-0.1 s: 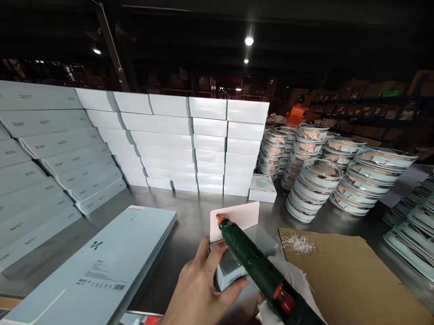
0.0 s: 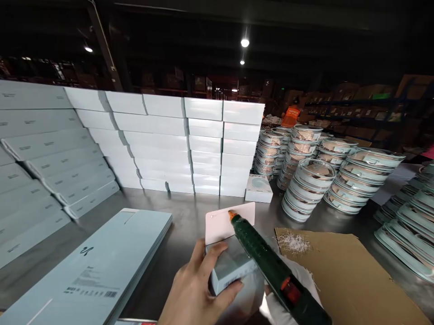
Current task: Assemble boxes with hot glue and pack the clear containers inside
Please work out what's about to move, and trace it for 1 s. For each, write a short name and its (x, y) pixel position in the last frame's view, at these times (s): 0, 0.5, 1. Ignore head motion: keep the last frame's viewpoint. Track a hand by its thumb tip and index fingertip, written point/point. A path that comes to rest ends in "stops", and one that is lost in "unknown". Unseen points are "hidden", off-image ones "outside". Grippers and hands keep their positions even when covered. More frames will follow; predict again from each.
green hot glue gun: (270, 265) (325, 267) (307, 263)
light blue cardboard box: (232, 257) (231, 272) (229, 272)
left hand: (229, 275)/(229, 247) (217, 275)/(219, 247) (208, 296)/(217, 260)
right hand: (260, 291)/(260, 272) (307, 278)/(300, 281) (303, 267)/(308, 256)

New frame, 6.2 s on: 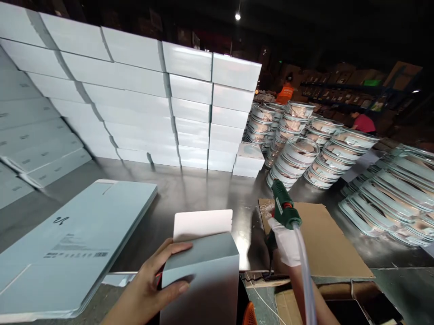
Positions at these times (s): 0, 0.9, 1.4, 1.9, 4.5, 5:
green hot glue gun: (285, 208) (285, 239) (286, 261) (288, 223) (305, 228) (305, 228)
light blue cardboard box: (201, 275) (204, 267) (199, 272) (207, 274) hidden hidden
clear oval container: (302, 151) (302, 151) (302, 151) (302, 151) (227, 171) (215, 180)
clear oval container: (296, 162) (296, 162) (296, 162) (296, 162) (217, 190) (203, 187)
left hand: (184, 272)/(188, 245) (194, 283)/(197, 252) (183, 282)/(183, 252) (186, 296)/(189, 260) unknown

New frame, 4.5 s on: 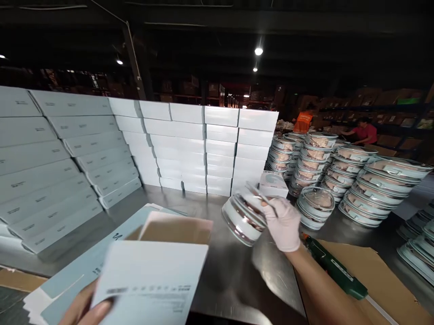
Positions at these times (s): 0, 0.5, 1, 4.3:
green hot glue gun: (332, 268) (332, 268) (332, 268) (318, 270)
light blue cardboard box: hidden hidden (234, 289) (234, 273)
clear oval container: (250, 206) (240, 214) (257, 239) hidden
clear oval container: (241, 224) (227, 220) (215, 216) (215, 216)
right hand: (256, 202)/(256, 205) (258, 205)/(259, 201) (281, 202)/(279, 211) (319, 264)/(322, 280)

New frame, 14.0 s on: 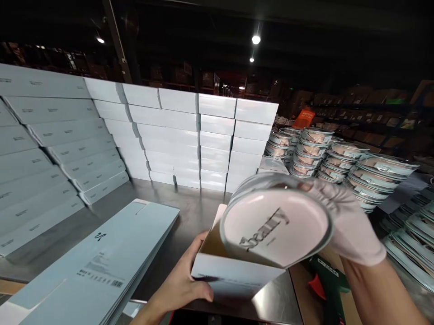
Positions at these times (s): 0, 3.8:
left hand: (215, 288)/(218, 232) (217, 289)/(225, 253)

